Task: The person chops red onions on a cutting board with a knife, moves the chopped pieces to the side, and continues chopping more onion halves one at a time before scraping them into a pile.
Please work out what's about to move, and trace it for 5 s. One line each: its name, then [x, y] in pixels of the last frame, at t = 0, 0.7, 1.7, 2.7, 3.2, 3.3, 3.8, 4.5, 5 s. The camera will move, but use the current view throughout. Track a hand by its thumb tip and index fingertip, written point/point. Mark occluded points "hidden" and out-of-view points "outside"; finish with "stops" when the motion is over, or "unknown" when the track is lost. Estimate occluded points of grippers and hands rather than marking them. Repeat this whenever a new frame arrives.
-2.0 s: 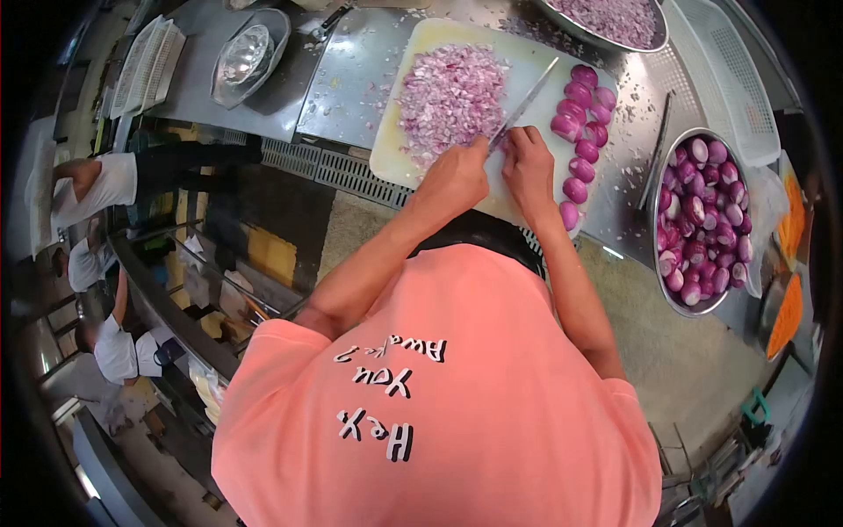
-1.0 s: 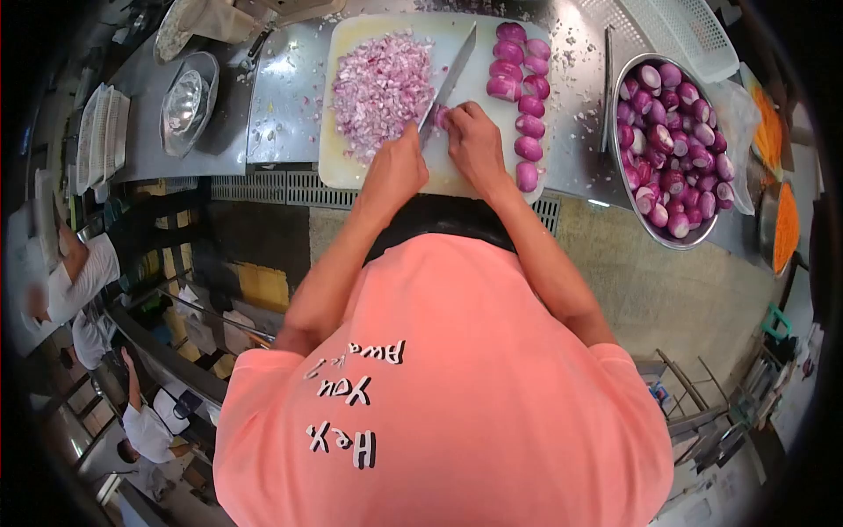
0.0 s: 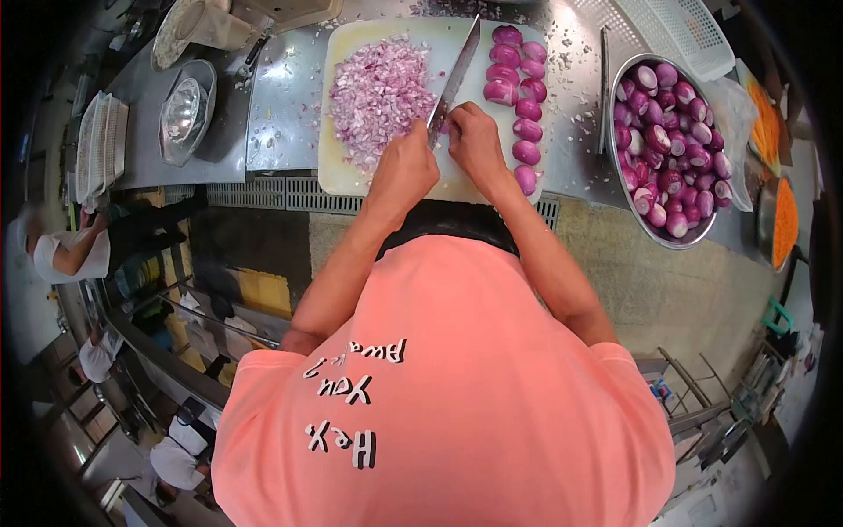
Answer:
large kitchen knife: [453, 78] [450, 77] [394, 75] [427, 89] [437, 83] [437, 87] [443, 82] [457, 99] [457, 100]
red onion half: [501, 92] [501, 92] [443, 117] [437, 122] [442, 122] [443, 122] [444, 122] [449, 125] [451, 128]
left hand: [424, 142]/[420, 131] [426, 139]/[421, 128] [379, 149]/[366, 120] [406, 154]/[401, 137] [413, 146]/[407, 133] [415, 154]/[407, 144] [412, 151]/[409, 135] [414, 163]/[416, 149] [413, 166]/[413, 151]

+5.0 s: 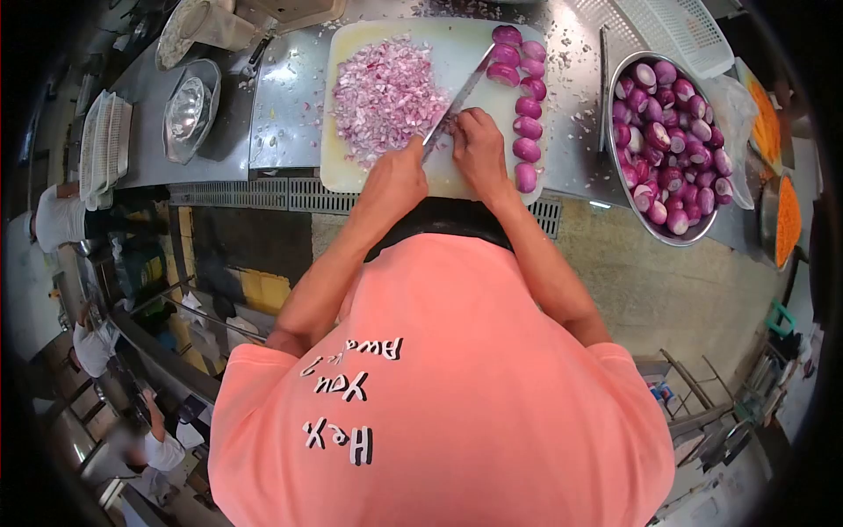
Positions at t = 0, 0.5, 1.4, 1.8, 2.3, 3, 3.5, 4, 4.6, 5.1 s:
large kitchen knife: [457, 97] [454, 87] [446, 83] [457, 81] [461, 80] [436, 134] [411, 113] [431, 103] [433, 115] [439, 114]
red onion half: [503, 74] [503, 74] [503, 74] [503, 74] [503, 74] [503, 74] [496, 74] [446, 115] stops
left hand: [414, 163]/[414, 148] [419, 151]/[416, 137] [417, 144]/[412, 133] [430, 140]/[426, 129] [439, 139]/[433, 129] [389, 185]/[386, 176] [383, 167]/[379, 161] [404, 172]/[400, 157] [400, 175]/[399, 164] [400, 178]/[400, 162]
right hand: [459, 126]/[458, 121] [456, 121]/[452, 117] [457, 127]/[452, 119] [459, 130]/[453, 124] [463, 130]/[459, 127] [537, 76]/[533, 65] [504, 71]/[504, 64] [448, 111]/[444, 104] [450, 117]/[447, 109] [455, 118]/[452, 110]

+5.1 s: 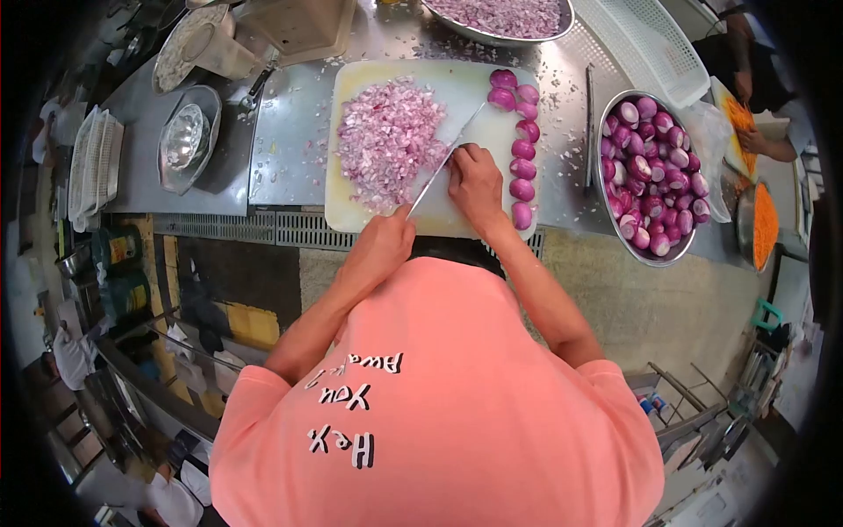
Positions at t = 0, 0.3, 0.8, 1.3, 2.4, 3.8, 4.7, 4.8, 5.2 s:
large kitchen knife: [445, 158] [451, 157] [458, 157] [463, 160] [454, 154] [462, 141] [421, 148] [444, 163] [410, 151]
left hand: [410, 220]/[407, 204] [410, 223]/[408, 210] [413, 222]/[410, 210] [415, 221]/[414, 214] [420, 206]/[419, 205] [436, 199]/[427, 212] [397, 206]/[392, 218] [403, 218]/[398, 228] [383, 212]/[377, 221]
right hand: [458, 161]/[456, 154] [459, 162]/[457, 156] [460, 162]/[460, 156] [463, 165]/[464, 160] [461, 160]/[458, 155] [467, 168]/[462, 164] [535, 119]/[533, 111] [530, 105]/[527, 96] [498, 107]/[494, 100]

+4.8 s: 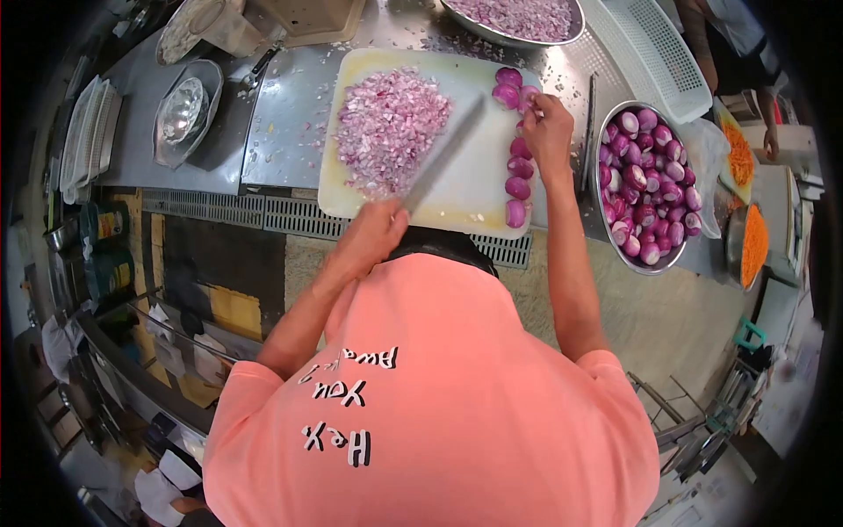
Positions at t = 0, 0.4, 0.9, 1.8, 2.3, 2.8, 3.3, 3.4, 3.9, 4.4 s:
large kitchen knife: [444, 154] [411, 140] [452, 136] [464, 131] [467, 130] [477, 128] [462, 128] [461, 127] [474, 137] [479, 135]
red onion half: [506, 96] [493, 106] [453, 161] [459, 164] [461, 167] stops
left hand: [399, 206]/[392, 215] [379, 199]/[371, 207] [418, 192]/[411, 192] [433, 186]/[424, 189] [436, 183]/[429, 186] [443, 186]/[433, 192] [426, 180]/[421, 172] [427, 182]/[420, 178] [436, 187]/[430, 188] [441, 185]/[434, 185]
right hand: [534, 105]/[532, 96] [502, 105]/[498, 98] [462, 162]/[459, 154] [465, 163]/[462, 153] [467, 166]/[467, 158] [467, 167]/[467, 162] [470, 175]/[466, 165] [471, 170]/[466, 160] stops

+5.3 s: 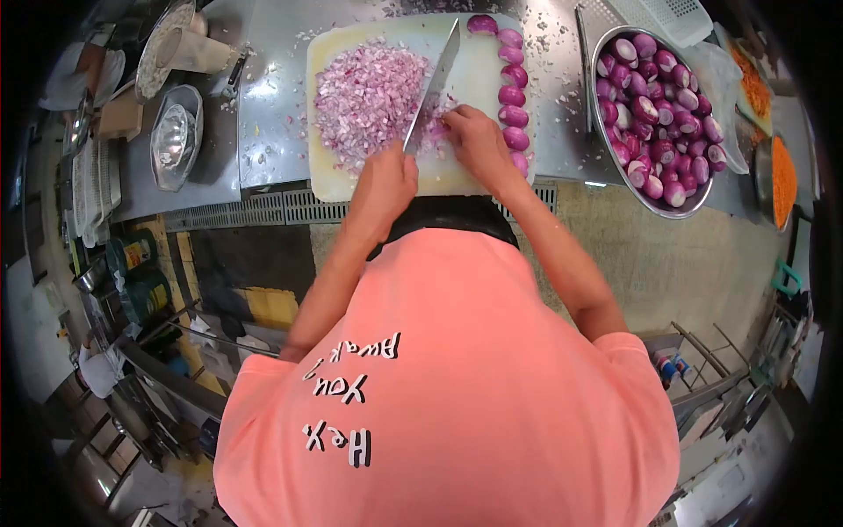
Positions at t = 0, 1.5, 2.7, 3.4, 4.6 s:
large kitchen knife: [432, 87] [438, 90] [443, 103] [451, 100] [457, 126]
left hand: [408, 152]/[405, 156] [416, 150]/[409, 158] [415, 160]/[407, 163] [424, 162]/[419, 168] [416, 180]/[407, 185]
right hand: [456, 127]/[446, 117] [451, 135]/[447, 131] [447, 141]/[447, 137] [456, 149]/[453, 147] [531, 109]/[532, 102]

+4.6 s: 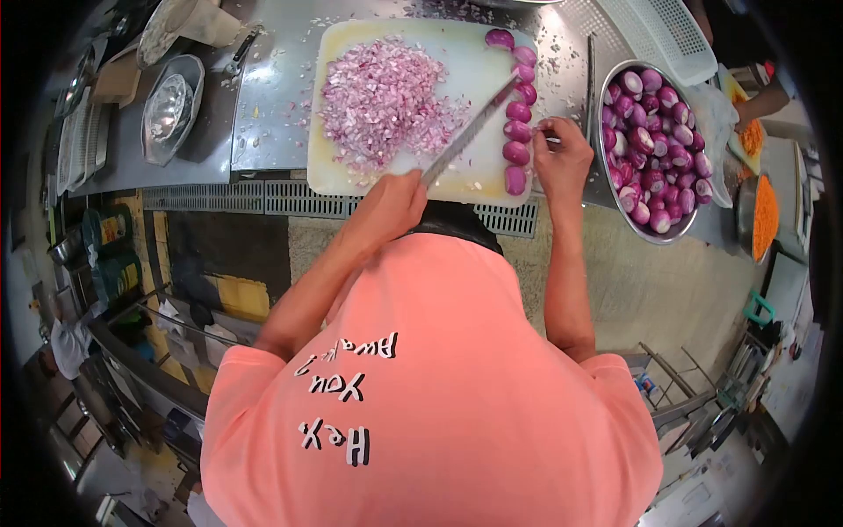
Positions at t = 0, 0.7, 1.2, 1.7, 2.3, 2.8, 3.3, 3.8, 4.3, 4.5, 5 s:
large kitchen knife: [468, 134] [389, 146] [407, 94] [423, 102] [434, 103] [441, 96] [448, 89] [459, 78] [452, 87] stops
red onion half: [499, 40] [497, 38] [429, 115] [428, 117] [431, 121] [435, 123] [439, 123] stops
left hand: [420, 182]/[410, 186] [331, 182]/[324, 180] [368, 149]/[366, 146] [379, 164]/[378, 162] [386, 165]/[385, 156] [396, 156]/[391, 155] [404, 149]/[399, 148] [420, 132]/[414, 128] [409, 140]/[406, 135] [411, 143]/[404, 141] [417, 139]/[412, 136]
right hand: [541, 128]/[543, 121] [502, 33]/[496, 20] [435, 111]/[434, 105] [440, 118]/[434, 109] [438, 119]/[436, 110] [443, 122]/[442, 113] [447, 125]/[446, 116] stops

